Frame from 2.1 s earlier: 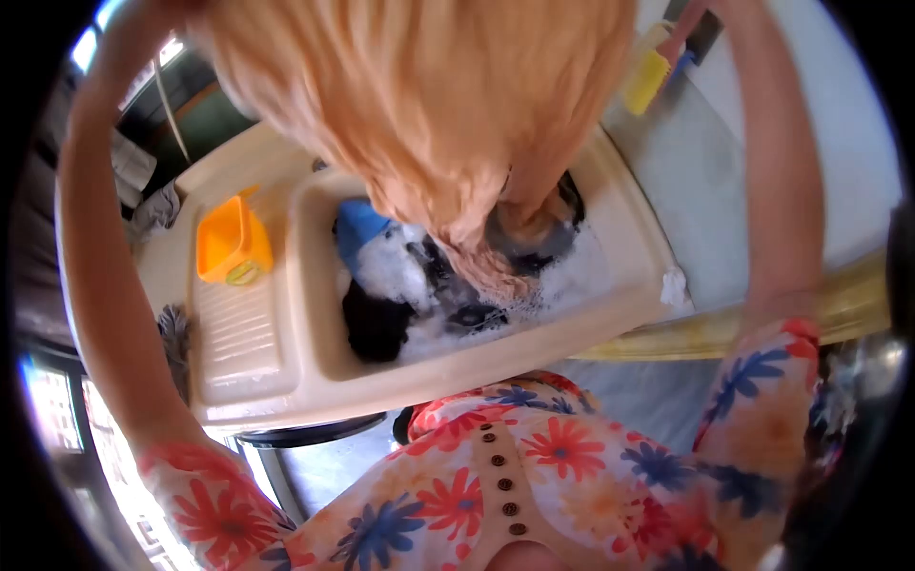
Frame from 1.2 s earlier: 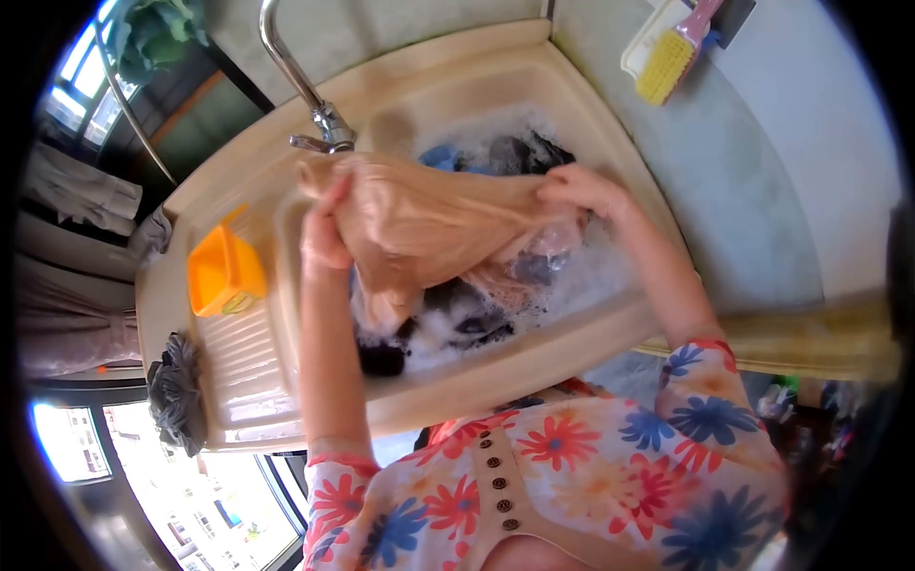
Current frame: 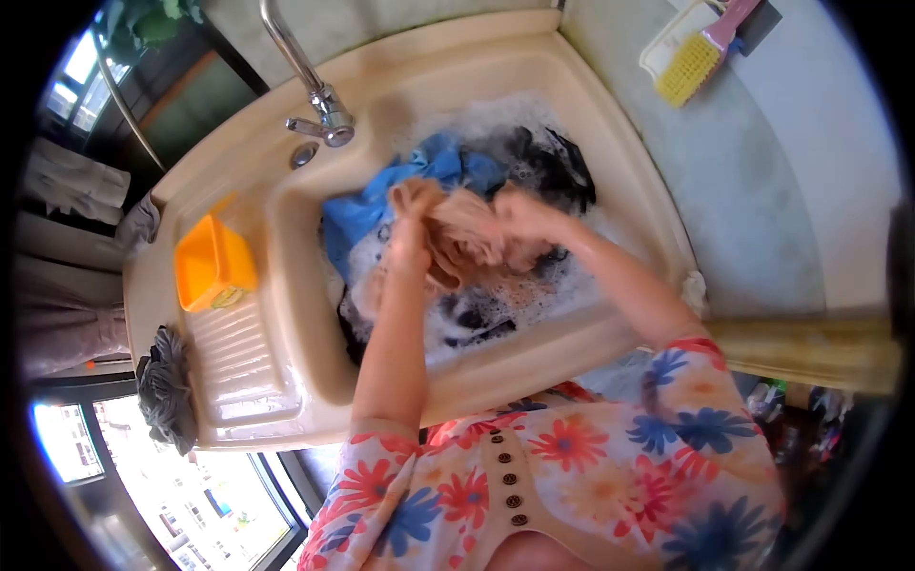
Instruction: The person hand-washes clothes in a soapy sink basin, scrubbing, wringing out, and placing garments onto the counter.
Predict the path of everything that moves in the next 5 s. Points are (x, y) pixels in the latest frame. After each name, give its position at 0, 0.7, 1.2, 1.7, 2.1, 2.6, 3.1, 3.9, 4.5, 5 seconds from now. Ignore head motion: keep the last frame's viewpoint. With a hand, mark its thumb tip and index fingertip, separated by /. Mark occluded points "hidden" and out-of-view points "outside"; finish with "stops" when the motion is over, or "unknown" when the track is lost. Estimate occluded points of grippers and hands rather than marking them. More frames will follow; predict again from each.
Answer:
peach-colored garment: (457, 236) (461, 255) (463, 238) (465, 251) (456, 248) (439, 228) (416, 252) (463, 257) (465, 237) (423, 256)
left hand: (427, 197)/(430, 196) (420, 206)/(437, 200) (435, 209)/(443, 208) (442, 214)/(448, 213) (406, 215)/(383, 196) (380, 194)/(395, 167) (422, 211)/(436, 209) (456, 228)/(444, 210) (425, 211)/(423, 193) (434, 212)/(444, 212)
right hand: (488, 238)/(494, 226) (437, 202)/(447, 212) (507, 199)/(519, 192) (452, 205)/(460, 206) (465, 175)/(469, 169) (489, 213)/(483, 202) (432, 197)/(433, 200) (471, 210)/(479, 210) (498, 178)/(491, 174) (437, 200)/(443, 207)

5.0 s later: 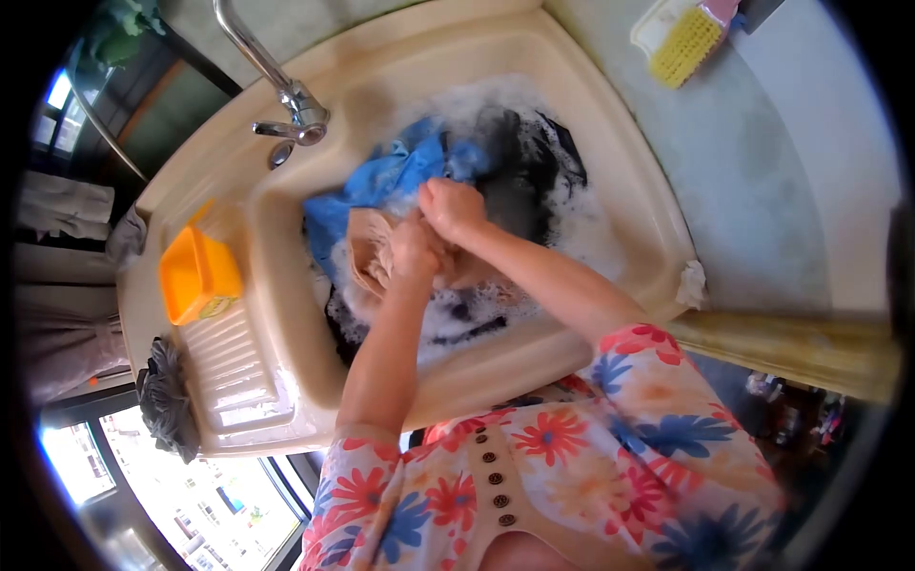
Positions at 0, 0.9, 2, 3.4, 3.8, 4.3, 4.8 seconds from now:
peach-colored garment: (407, 251) (445, 244) (445, 218) (421, 223) (429, 217) (415, 220) (435, 217)
left hand: (417, 204)/(428, 204) (425, 194)/(428, 189) (399, 221)/(400, 208) (359, 212)/(384, 194) (393, 204)/(419, 196) (430, 183)/(449, 194) (378, 219)/(377, 195)
right hand: (418, 193)/(425, 200) (445, 187)/(454, 193) (492, 201)/(491, 200) (486, 243)/(473, 240) (395, 245)/(395, 221) (450, 172)/(458, 172) (482, 254)/(493, 244)

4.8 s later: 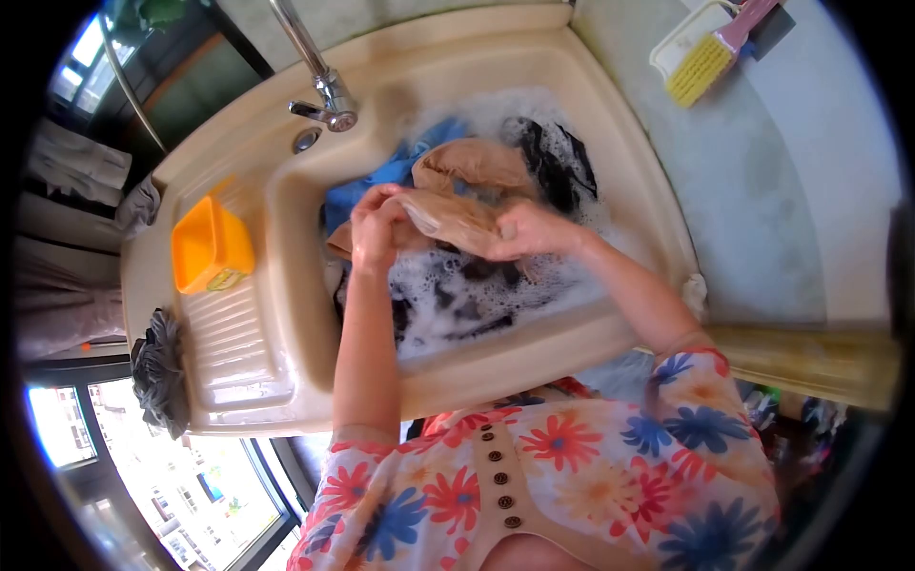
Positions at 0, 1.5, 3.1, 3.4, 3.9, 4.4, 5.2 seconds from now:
peach-colored garment: (455, 211) (467, 206) (431, 212) (429, 217) (428, 211) (454, 214) (454, 219)
left hand: (399, 209)/(401, 185) (446, 221)/(441, 215) (437, 217)/(442, 217) (469, 220)/(455, 214) (378, 193)/(393, 175) (394, 204)/(401, 189) (424, 203)/(429, 202)
right hand: (497, 250)/(508, 243) (431, 258)/(442, 250) (381, 233)/(398, 237) (436, 170)/(449, 173) (492, 211)/(495, 215) (512, 191)/(498, 181) (480, 187)/(493, 194)

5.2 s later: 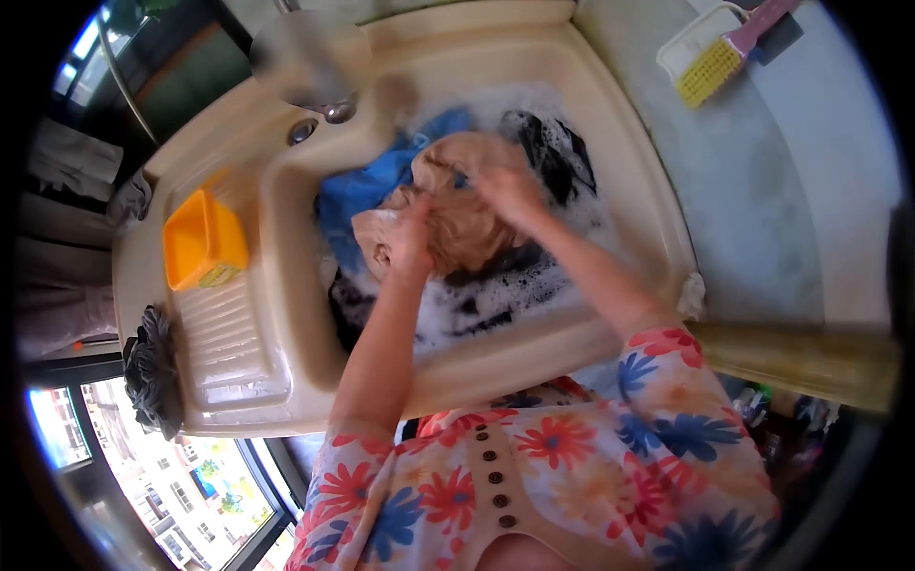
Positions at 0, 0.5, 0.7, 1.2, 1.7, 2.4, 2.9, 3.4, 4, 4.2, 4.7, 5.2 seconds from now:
peach-colored garment: (453, 214) (451, 198) (449, 201) (462, 216) (438, 233) (439, 238) (439, 238) (474, 228) (463, 228) (471, 225) (497, 214) (506, 197)
left hand: (423, 198)/(428, 196) (450, 216)/(453, 208) (426, 187)/(434, 186) (491, 230)/(462, 192) (447, 206)/(456, 201) (450, 185)/(476, 196) (452, 203)/(461, 201) (459, 185)/(471, 195) (447, 220)/(436, 184) (424, 240)/(416, 211) (457, 264)/(452, 226) (451, 234)/(448, 228)
right hand: (480, 181)/(493, 190) (436, 241)/(441, 225) (469, 180)/(477, 161) (530, 205)/(534, 184) (443, 215)/(447, 200) (464, 227)/(467, 205) (446, 206)/(451, 209) (515, 209)/(520, 193) (500, 192)/(503, 171) (500, 229)/(493, 198) (548, 190)/(546, 179) (515, 231)/(521, 226)

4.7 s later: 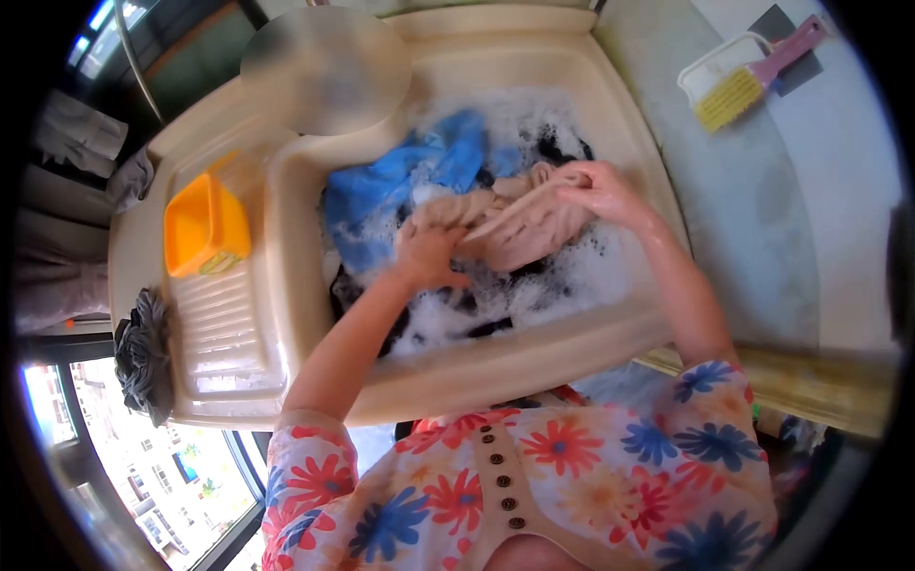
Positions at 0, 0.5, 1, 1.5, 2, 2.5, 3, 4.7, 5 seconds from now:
peach-colored garment: (508, 221) (513, 203) (531, 98) (543, 124) (477, 206) (502, 217) (501, 223) hidden (473, 216)
left hand: (464, 268)/(461, 229) (456, 236)/(454, 230) outside outside (483, 231)/(483, 218) (454, 190)/(477, 185) (492, 182)/(497, 184) unknown
right hand: (561, 201)/(559, 190) (520, 238)/(526, 233) outside outside (511, 220)/(513, 216) (435, 239)/(439, 228) (511, 178)/(521, 186) unknown

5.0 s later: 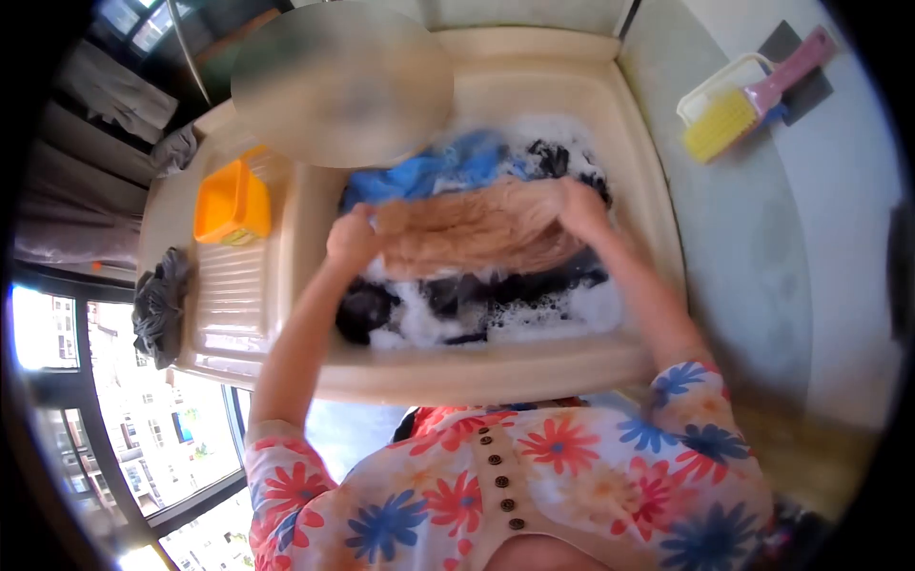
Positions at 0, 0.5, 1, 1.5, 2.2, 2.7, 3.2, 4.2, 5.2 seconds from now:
peach-colored garment: (472, 228) (503, 233) (501, 150) (482, 233) (464, 257) (435, 243) (472, 272) (458, 272) (476, 209)
left hand: (385, 231)/(373, 216) (451, 264)/(449, 225) (424, 232)/(428, 212) (424, 239)/(427, 220) (448, 228)/(490, 249) (430, 247)/(477, 250) (491, 244)/(471, 236) (475, 224)/(476, 222) (431, 213)/(433, 194)
right hand: (562, 198)/(561, 187) (537, 219)/(539, 214) (540, 97)/(520, 37) (526, 220)/(508, 187) (460, 160)/(474, 141) (460, 146)/(418, 132) (462, 186)/(473, 182) (428, 174)/(426, 174) (474, 189)/(472, 170)

